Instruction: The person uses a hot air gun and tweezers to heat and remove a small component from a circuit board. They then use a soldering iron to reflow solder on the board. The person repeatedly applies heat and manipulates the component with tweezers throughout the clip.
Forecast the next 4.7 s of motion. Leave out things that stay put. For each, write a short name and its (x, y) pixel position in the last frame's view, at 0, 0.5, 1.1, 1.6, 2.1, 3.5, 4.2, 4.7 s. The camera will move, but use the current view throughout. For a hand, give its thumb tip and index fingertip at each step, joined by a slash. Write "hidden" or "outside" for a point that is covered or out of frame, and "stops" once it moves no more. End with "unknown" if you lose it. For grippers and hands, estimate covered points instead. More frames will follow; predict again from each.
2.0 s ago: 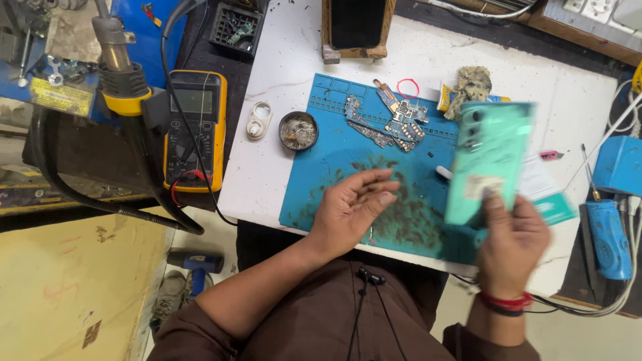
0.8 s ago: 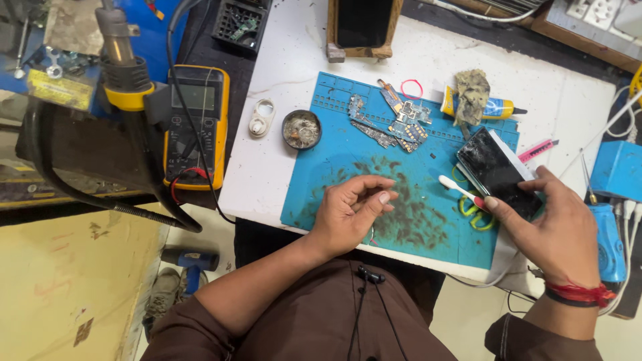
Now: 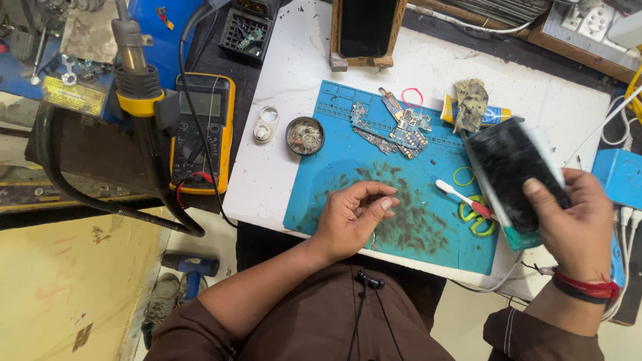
teal smartphone with cracked screen: (517, 175) (551, 123) (531, 132) stops
white and green paper packet: (524, 206) (532, 155) (524, 179) stops
narrow dark circuit board: (377, 141) (377, 141) (377, 141) (368, 137) (361, 135) (364, 172) stops
metal tweezers: (473, 168) (473, 168) (473, 168) (473, 168) (473, 168) (446, 223) (425, 225) (433, 248)
black and yellow hot air gun: (140, 102) (140, 102) (140, 102) (140, 102) (140, 102) (140, 102) (134, 103) (129, 84)
left hand: (387, 202)/(394, 194) (388, 204)/(394, 194) (374, 170)/(377, 151) (383, 171)/(387, 148) (378, 169)/(388, 142) (358, 205)/(366, 180) (149, 157)/(145, 155) (152, 149)/(148, 162)
right hand: (530, 182)/(546, 176) (554, 139)/(593, 130) (436, 184)/(449, 173) (415, 198)/(424, 189) (433, 194)/(443, 186) (418, 214)/(430, 202) (416, 212)/(424, 198) (427, 208)/(426, 201)

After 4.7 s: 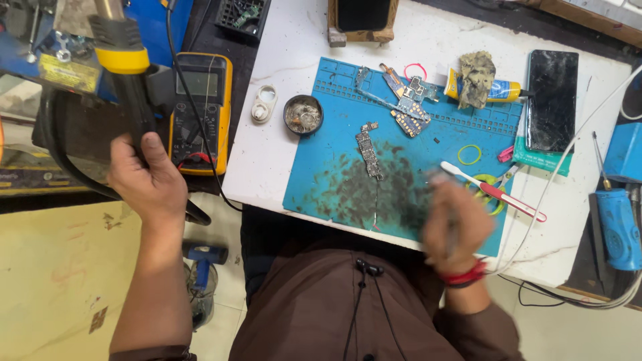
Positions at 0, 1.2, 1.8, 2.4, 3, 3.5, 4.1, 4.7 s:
metal tweezers: (450, 226) hidden hidden (344, 133) (398, 177) (433, 166) (495, 158) (477, 175)
black and yellow hot air gun: (123, 59) (139, 63) (107, 33) (365, 115) (314, 119) (317, 155) (303, 167) (312, 160)
red and white toothbrush: (493, 192) (493, 192) (493, 192) (493, 192) (493, 192) (493, 192) (479, 155) (494, 164)
left hand: (153, 129)/(150, 143) (175, 137)/(158, 136) (162, 152)/(138, 140) (310, 194)/(292, 169) (242, 176)/(236, 152) (321, 142)/(302, 139) (336, 163)/(312, 170) (321, 145)/(307, 157)
right hand: (440, 185)/(440, 178) (597, 169)/(637, 157) (540, 183)/(568, 162) (335, 158)/(328, 147) (345, 174)/(368, 157) (404, 168)/(414, 155) (478, 165)/(505, 146) (455, 172)/(465, 163)

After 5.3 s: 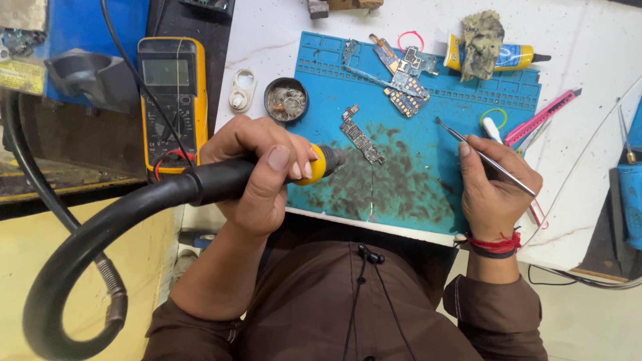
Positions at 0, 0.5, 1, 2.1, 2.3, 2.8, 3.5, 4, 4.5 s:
metal tweezers: (488, 160) (437, 196) (428, 195) stops
black and yellow hot air gun: (311, 164) (346, 161) (343, 162) (344, 162) (342, 164) (341, 171) stops
left hand: (281, 147)/(279, 167) (329, 144)/(324, 162) (328, 148)/(322, 166) (326, 150)/(320, 165) (320, 156)/(314, 171) (322, 164)/(314, 177) stops
right hand: (464, 146)/(473, 140) (419, 183)/(425, 175) (408, 182)/(414, 173) stops

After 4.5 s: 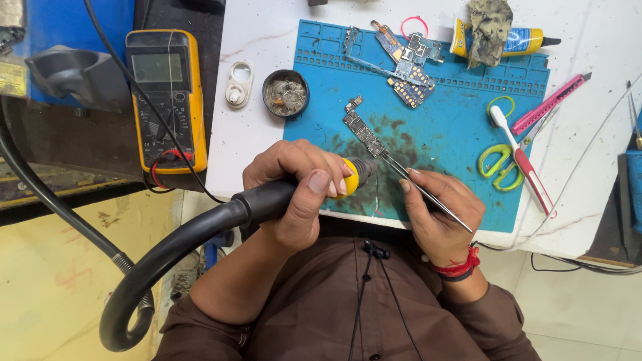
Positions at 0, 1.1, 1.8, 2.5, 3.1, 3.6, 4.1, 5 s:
black and yellow hot air gun: (344, 178) (344, 172) (343, 173) (330, 185) (333, 184) (337, 180) (337, 180) (346, 174)
left hand: (320, 174)/(313, 184) (319, 168)/(315, 181) (318, 171)/(312, 182) (297, 181)/(293, 190) (301, 180)/(297, 190) (304, 177)/(300, 187) (306, 178)/(300, 188) (316, 169)/(313, 181)

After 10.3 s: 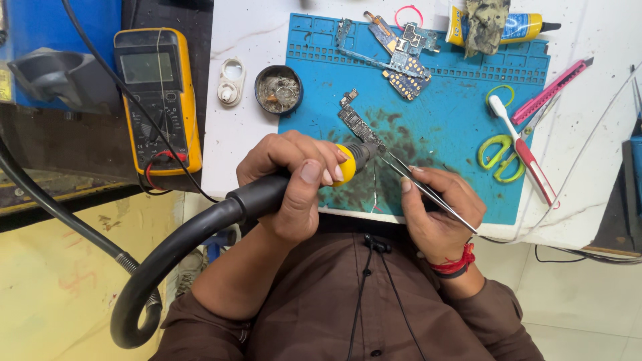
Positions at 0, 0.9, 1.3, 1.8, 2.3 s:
metal tweezers: (429, 194) (453, 192) (441, 189) (441, 189) (431, 188)
black and yellow hot air gun: (341, 164) (313, 190) outside (47, 70) (50, 85)
left hand: (312, 162)/(308, 173) (257, 204)/(266, 206) outside/(37, 194) (19, 161)/(83, 140) (52, 166)/(131, 153)
right hand: (408, 179)/(418, 172) (433, 180)/(444, 172) (423, 179)/(435, 164) (419, 177)/(426, 165) (412, 178)/(416, 168)

